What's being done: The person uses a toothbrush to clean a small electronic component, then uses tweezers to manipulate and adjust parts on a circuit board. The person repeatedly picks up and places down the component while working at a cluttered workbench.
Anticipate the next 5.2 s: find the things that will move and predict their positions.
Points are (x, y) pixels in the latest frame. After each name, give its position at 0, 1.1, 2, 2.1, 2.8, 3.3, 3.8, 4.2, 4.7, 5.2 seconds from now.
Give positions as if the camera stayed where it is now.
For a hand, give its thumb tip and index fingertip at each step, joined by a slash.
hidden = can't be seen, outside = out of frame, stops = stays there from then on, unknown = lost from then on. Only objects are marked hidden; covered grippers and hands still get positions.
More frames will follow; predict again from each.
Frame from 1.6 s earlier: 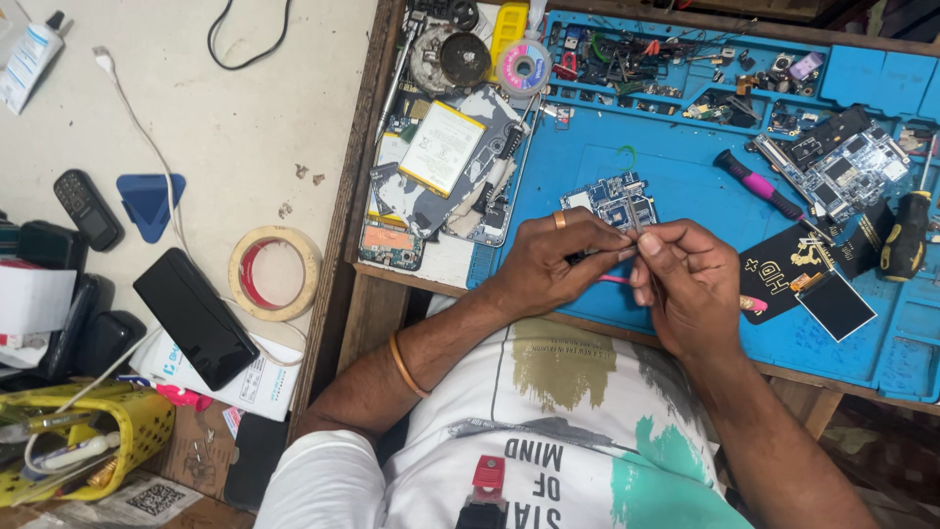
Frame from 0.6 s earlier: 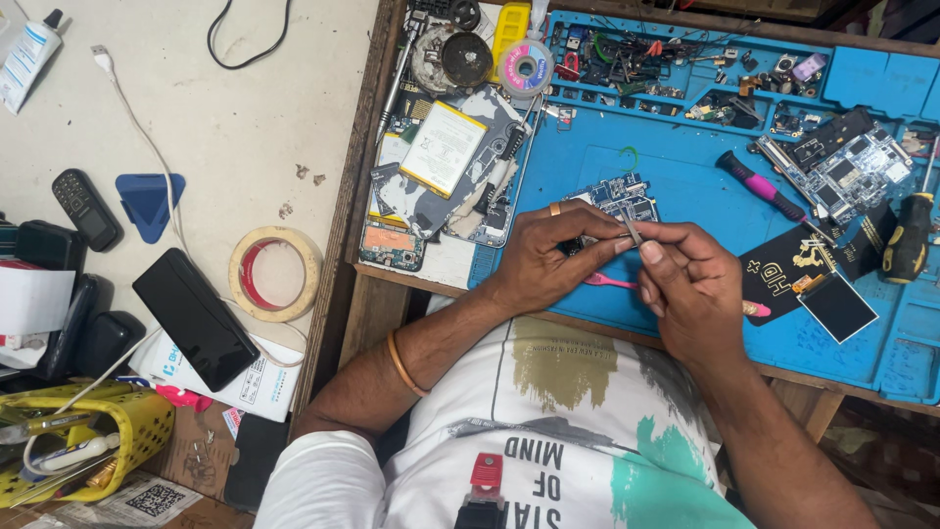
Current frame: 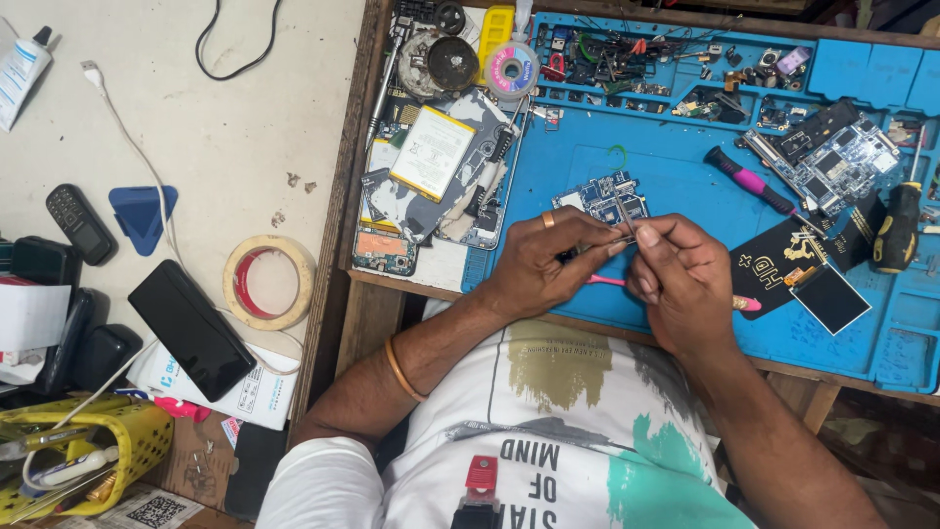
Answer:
small black electronic component: (624, 237) (626, 234) (611, 237) (613, 236) (617, 218) (602, 209) (617, 237) (629, 235) (628, 233) (621, 238)
metal tweezers: (629, 222) (639, 225) (619, 231) (621, 230) (640, 215) (637, 226) (653, 238) (667, 237) (667, 236) (656, 242)
left hand: (615, 251)/(614, 237) (606, 241)/(606, 228) (606, 240)/(607, 230) (608, 240)/(607, 231) (602, 228)/(598, 217) (589, 208)/(589, 211) (604, 241)/(608, 235) (612, 251)/(618, 239) (615, 256)/(618, 236) (614, 261)/(623, 215)
right hand: (648, 235)/(627, 234) (654, 231)/(634, 216) (633, 247)/(621, 227) (633, 245)/(622, 229) (653, 229)/(633, 213) (647, 232)/(630, 218) (616, 254)/(620, 231) (632, 247)/(632, 228) (639, 240)/(637, 217) (636, 243)/(631, 227)

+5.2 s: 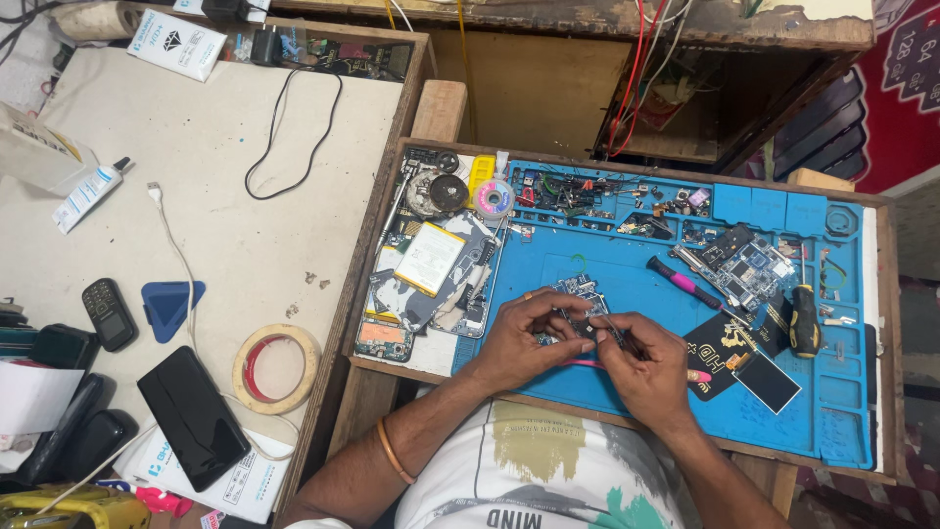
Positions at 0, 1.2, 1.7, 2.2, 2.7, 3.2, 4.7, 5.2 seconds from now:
small black electronic component: (589, 331) (589, 331) (565, 298) (585, 322) (590, 329) stops
metal tweezers: (618, 335) (620, 338) (601, 325) (582, 313) (597, 326) (595, 325) (603, 331) (602, 337)
left hand: (584, 348)/(588, 310) (585, 341)/(579, 324) (550, 297)/(564, 288) (569, 320)/(584, 306) (573, 328)/(579, 320) stops
right hand: (603, 336)/(597, 323) (601, 333)/(596, 332) (607, 330)/(596, 317) (572, 357)/(591, 313) (582, 341)/(593, 315) (577, 353)/(595, 320) (574, 351)/(607, 345) (576, 347)/(605, 351)

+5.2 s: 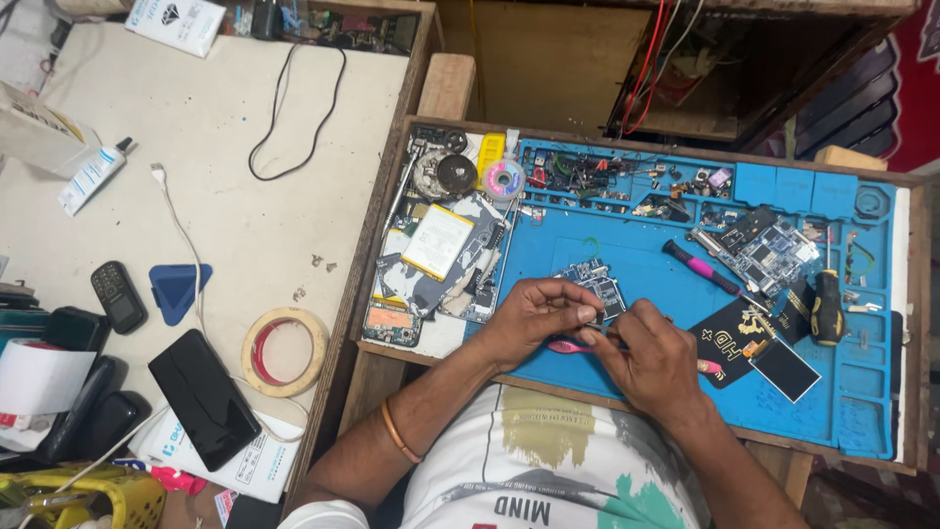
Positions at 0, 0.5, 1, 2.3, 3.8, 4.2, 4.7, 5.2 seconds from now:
metal tweezers: (613, 323) hidden hidden (602, 302) hidden hidden (603, 313) (602, 323)
left hand: (583, 316)/(595, 306) (579, 319)/(585, 298) (587, 315)/(592, 316) (575, 300)/(587, 288) (574, 310)/(580, 279) (586, 319)/(595, 308) (580, 312)/(592, 302) (578, 308)/(585, 287)
right hand: (585, 334)/(615, 338) (580, 343)/(597, 316) (582, 340)/(606, 318) (613, 313)/(603, 292) (594, 333)/(602, 300) (590, 335)/(601, 323) (584, 335)/(604, 300) (591, 327)/(603, 315)

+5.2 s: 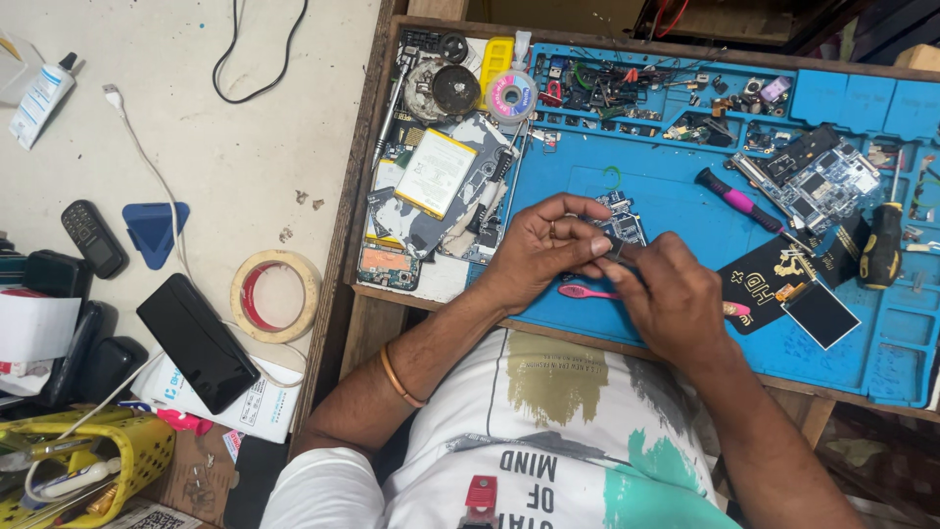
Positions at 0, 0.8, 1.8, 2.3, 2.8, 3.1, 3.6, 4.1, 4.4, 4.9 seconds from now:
metal tweezers: (623, 260) (620, 257) hidden hidden (664, 303) (657, 310) hidden hidden hidden hidden
left hand: (596, 244)/(605, 218) (598, 248)/(605, 209) (597, 253)/(603, 229) (597, 253)/(601, 226) (601, 259)/(608, 234) (600, 258)/(610, 239) (600, 257)/(604, 241) (602, 257)/(613, 230) (603, 261)/(622, 237) (598, 255)/(611, 240)
right hand: (610, 266)/(624, 251) (623, 264)/(623, 250) (599, 272)/(632, 277) (599, 272)/(630, 270) (632, 262)/(638, 256) (630, 267)/(636, 262) (619, 272)/(636, 238) (622, 273)/(644, 246) (627, 275)/(640, 244) (656, 251)/(636, 215)

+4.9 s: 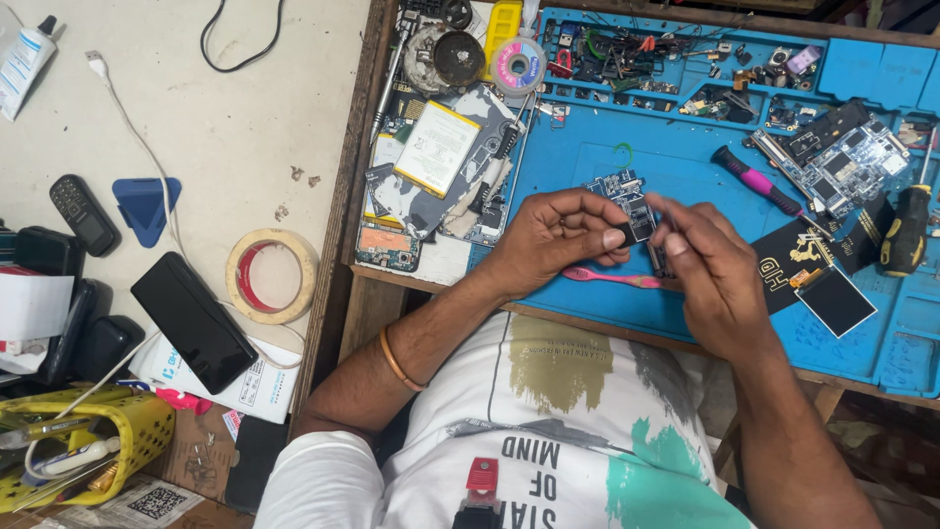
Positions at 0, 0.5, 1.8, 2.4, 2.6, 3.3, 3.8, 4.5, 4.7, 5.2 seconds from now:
small black electronic component: (627, 234) (628, 256) (631, 253) (631, 241) (632, 238) (633, 238) (614, 226) (617, 213) (613, 206) (628, 225)
metal tweezers: hidden (638, 244) hidden hidden hidden hidden hidden hidden (683, 184) (672, 191)
left hand: (609, 237)/(622, 221) (612, 252)/(625, 239) (614, 252)/(629, 236) (614, 248)/(625, 223) (612, 250)/(632, 220) (612, 241)/(623, 226) (600, 224)/(598, 211) (602, 227)/(608, 202) (591, 212)/(606, 204) (607, 228)/(611, 224)
right hand: (671, 234)/(651, 195) (610, 275)/(637, 236) (625, 262)/(652, 250) (639, 259)/(649, 245) (635, 258)/(646, 245) (643, 251)/(649, 238) (628, 348)/(583, 297) (690, 249)/(645, 223) (655, 222)/(649, 190) (638, 232)/(640, 216)

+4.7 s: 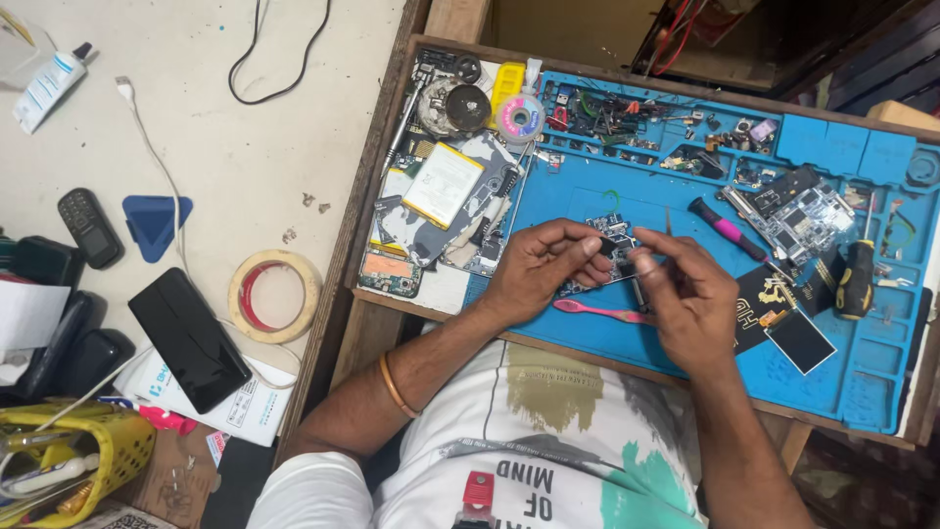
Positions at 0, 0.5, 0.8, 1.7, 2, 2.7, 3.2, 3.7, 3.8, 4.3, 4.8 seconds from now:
small black electronic component: (607, 245) (620, 263) (622, 259) (621, 263) (618, 264) (634, 256) (647, 251) (669, 241) (679, 240) (649, 248) (637, 250)
metal tweezers: (668, 228) (658, 235) (665, 231) hidden hidden (679, 229) (695, 226) (718, 220) (727, 221) (701, 226) (687, 224)
left hand: (587, 249)/(600, 243) (600, 264)/(604, 261) (600, 263)/(612, 255) (602, 270)/(615, 252) (603, 282)/(613, 253) (619, 294)/(624, 260) (593, 525)/(620, 522) outside (610, 507)/(653, 516) (635, 250)/(646, 231) (622, 249)/(630, 236)
right hand: (644, 260)/(639, 231) (628, 270)/(630, 256) (636, 265)/(637, 253) (630, 275)/(639, 263) (632, 274)/(638, 262) (646, 263)/(645, 257) (660, 256)/(658, 252) (685, 246)/(678, 239) (695, 247)/(688, 238) (659, 253)/(658, 246) (651, 257)/(649, 247)

